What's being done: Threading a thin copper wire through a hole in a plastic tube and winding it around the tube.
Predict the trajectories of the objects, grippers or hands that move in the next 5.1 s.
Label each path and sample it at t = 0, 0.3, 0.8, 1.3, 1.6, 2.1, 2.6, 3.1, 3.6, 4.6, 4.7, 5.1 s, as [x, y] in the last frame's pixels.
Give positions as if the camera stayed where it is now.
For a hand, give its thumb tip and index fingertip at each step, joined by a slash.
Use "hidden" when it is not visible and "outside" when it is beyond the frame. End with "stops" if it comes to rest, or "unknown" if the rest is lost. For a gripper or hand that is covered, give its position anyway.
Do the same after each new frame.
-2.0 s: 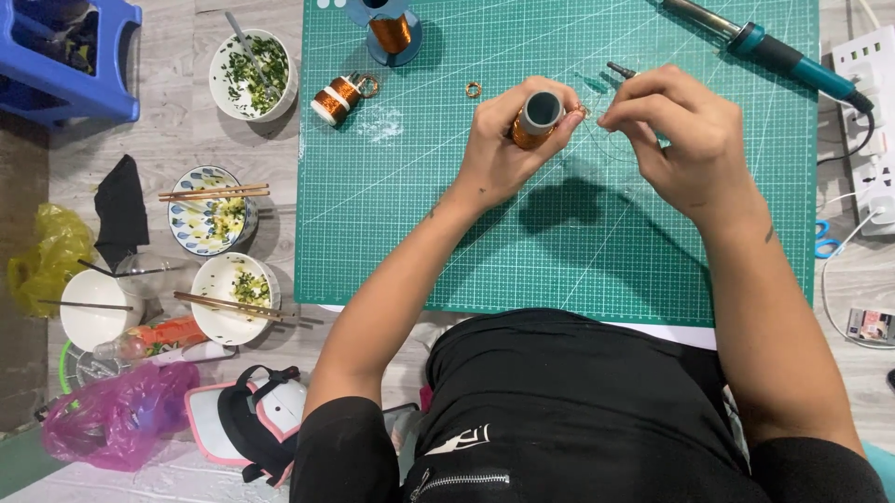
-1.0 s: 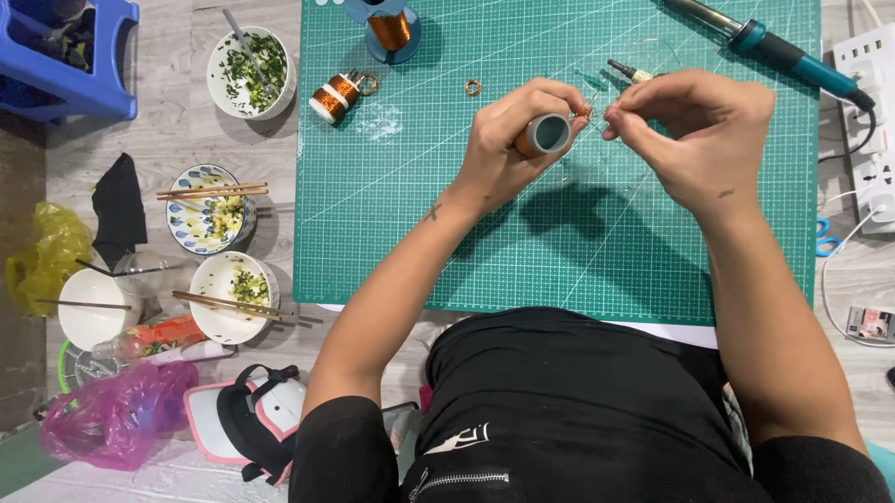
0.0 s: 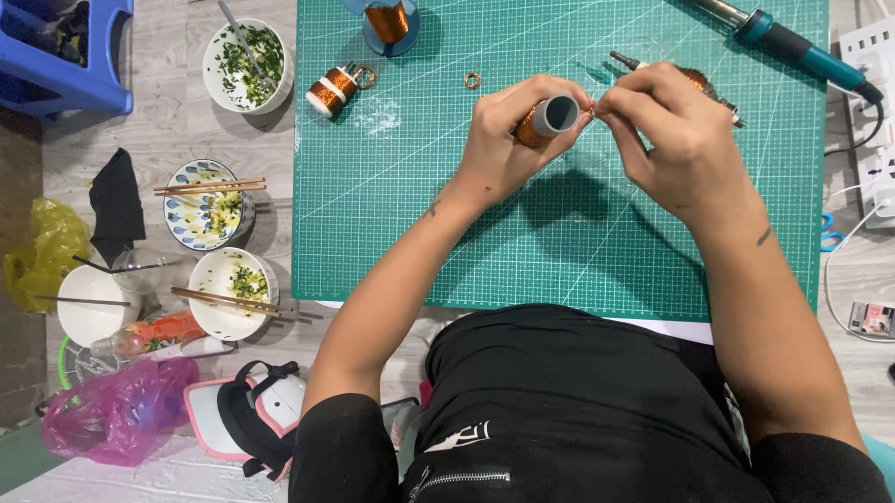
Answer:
grey plastic tube with copper winding: [544, 123] [537, 117] [540, 117] [540, 116] [535, 109] [515, 98] [510, 93] [502, 87] [513, 90] [519, 99] [518, 97] [507, 91]
thin copper wire strand: [594, 112] [603, 106] [597, 108] [596, 103] [590, 102] [579, 95] [569, 105] [574, 102] [584, 84] [583, 89] [578, 91] [579, 102]
left hand: [590, 122]/[583, 112] [585, 116]/[582, 106] [587, 120]/[581, 107] [587, 116]/[583, 108] [585, 113]/[581, 103] [575, 95]/[545, 103] [560, 89]/[536, 96] [551, 77]/[529, 85] [566, 80]/[545, 95] [577, 91]/[561, 91] [573, 86]/[561, 88] [564, 83]/[540, 96]
right hand: [601, 107]/[606, 98] [611, 97]/[615, 98] [604, 99]/[606, 107] [603, 104]/[602, 98] [598, 95]/[596, 100] [572, 102]/[577, 91] [568, 106]/[568, 114] [581, 108]/[580, 110] [580, 93]/[583, 84] [586, 90]/[585, 91] [585, 94]/[581, 94] [590, 104]/[585, 101]

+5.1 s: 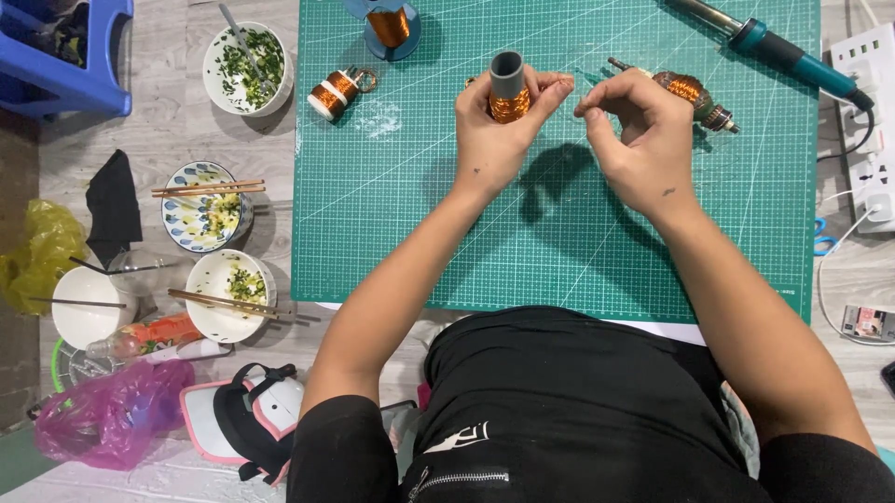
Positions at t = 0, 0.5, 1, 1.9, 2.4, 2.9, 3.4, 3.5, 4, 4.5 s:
grey plastic tube with copper winding: [509, 95] [505, 94] [508, 90] [506, 89] [526, 111] [515, 107] [520, 113] [523, 114] [531, 112] [531, 113]
left hand: [565, 88]/[542, 100] [565, 86]/[538, 98] [556, 83]/[543, 91] [549, 83]/[536, 91] [572, 112]/[564, 114] [564, 109]/[550, 113] [573, 116]/[554, 122] [575, 115]/[557, 121] [576, 113]/[566, 117] [577, 121]/[557, 130]
right hand: [590, 109]/[585, 106] [586, 105]/[581, 101] [605, 79]/[604, 81] [595, 94]/[592, 78] [585, 104]/[600, 98] [598, 97]/[603, 97] [576, 115]/[593, 104] [584, 108]/[597, 105] [599, 105]/[598, 113] [601, 104]/[597, 117]

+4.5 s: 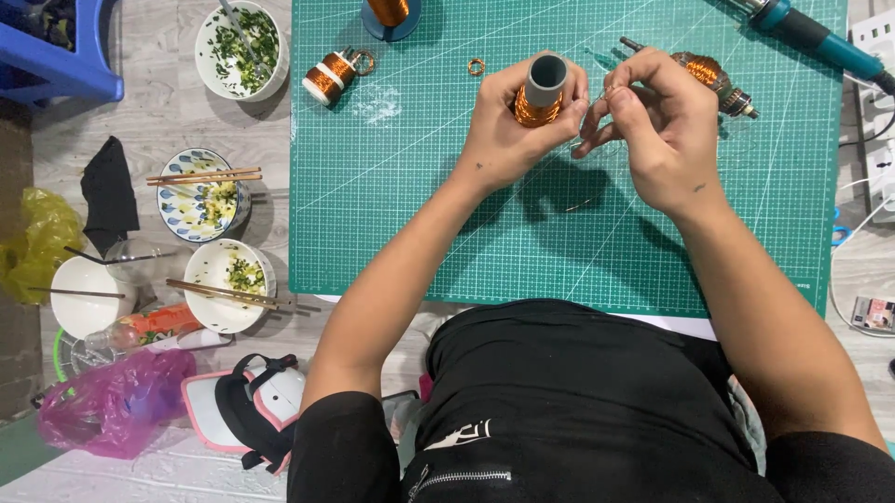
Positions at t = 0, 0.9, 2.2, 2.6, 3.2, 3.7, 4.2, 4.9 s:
left hand: [588, 106]/[566, 116] [588, 97]/[565, 108] [587, 100]/[563, 114] [587, 100]/[565, 110] [590, 95]/[570, 102] [595, 98]/[607, 79] [595, 104]/[599, 101] [603, 104]/[596, 107]
right hand: [613, 87]/[609, 102] [589, 100]/[596, 108] [603, 84]/[605, 97] [607, 92]/[608, 82] [600, 88]/[607, 90] [604, 79]/[609, 89] [609, 86]/[612, 89] [609, 89]/[611, 93]

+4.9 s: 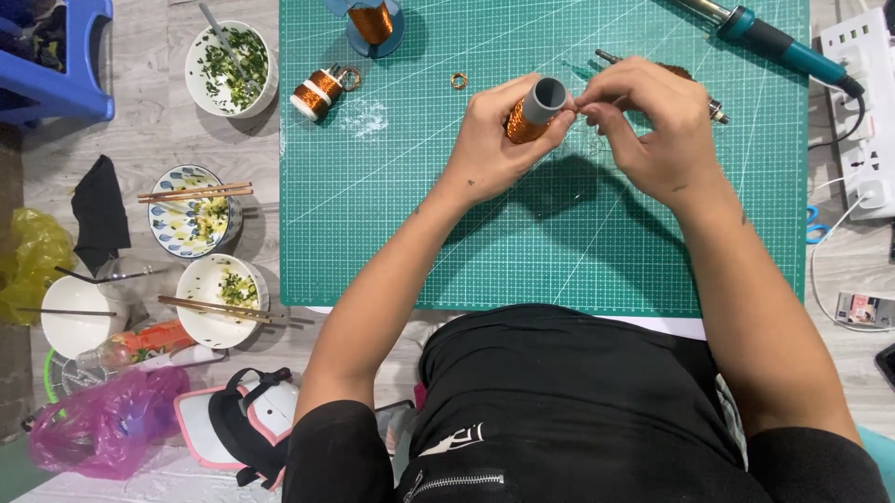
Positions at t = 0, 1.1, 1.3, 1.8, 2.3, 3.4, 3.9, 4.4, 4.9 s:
left hand: [576, 115]/[570, 117] [570, 118]/[567, 122] [573, 120]/[568, 122] [567, 113]/[567, 111] [572, 119]/[577, 99] [572, 118]/[568, 108] [569, 116]/[568, 116] [575, 121]/[567, 120] [573, 144]/[572, 112]

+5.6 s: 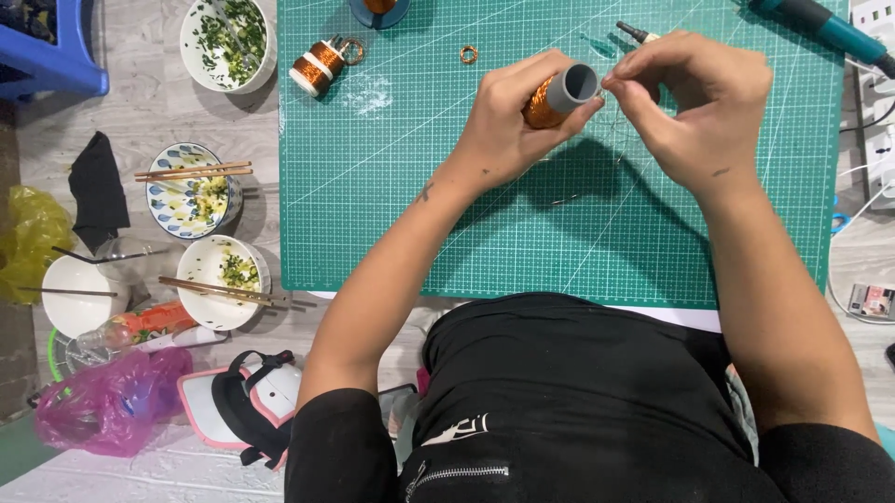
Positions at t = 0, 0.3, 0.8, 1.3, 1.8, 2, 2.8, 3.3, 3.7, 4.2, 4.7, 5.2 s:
grey plastic tube with copper winding: [555, 101] [580, 128] [543, 94] [521, 69] [514, 60] [511, 58] [504, 57] [506, 60] [512, 61] [524, 67] [515, 62] [524, 70]
thin copper wire strand: [604, 84] [613, 95] [620, 91] [582, 72] [596, 67] [594, 70] [622, 60] [609, 61] [616, 57] [624, 55] [624, 59] [625, 75]
left hand: [601, 105]/[587, 95] [599, 124]/[593, 104] [596, 93]/[589, 95] [576, 64]/[571, 66] [565, 52]/[557, 55] [558, 48]/[551, 48] [551, 41]/[542, 47] [553, 41]/[540, 56] [560, 49]/[542, 67] [573, 60]/[560, 63] [563, 50]/[548, 59] [572, 63]/[557, 80]
right hand: [607, 74]/[620, 73] [612, 87]/[629, 89] [709, 17]/outside [565, 129]/[569, 44] [619, 56]/[604, 49] [626, 74]/[615, 14] [672, 43]/[645, 41] [630, 54]/[628, 56] [636, 45]/[639, 57] [653, 28]/[646, 32] [652, 35]/[646, 43] [658, 48]/[652, 62]

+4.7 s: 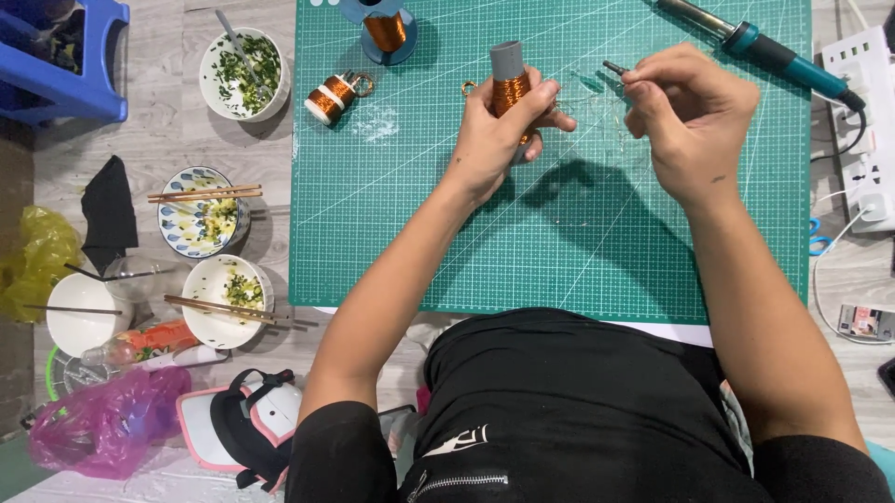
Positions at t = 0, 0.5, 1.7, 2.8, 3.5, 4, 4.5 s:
grey plastic tube with copper winding: [512, 96] [520, 103] [542, 116] [536, 112] [544, 118] stops
thin copper wire strand: [608, 95] [609, 109] [592, 132] [592, 125] [579, 124] [592, 118] [587, 125]
left hand: [554, 86]/[541, 94] [562, 98]/[549, 112] [584, 124]/[572, 131] [572, 116]/[571, 125] [579, 126]/[573, 122] stops
right hand: [632, 75]/[627, 82] [636, 86]/[633, 98] [600, 132]/[606, 114] [606, 119]/[601, 124] [580, 124]/[582, 113] [606, 107]/[604, 103] [588, 123]/[599, 116]

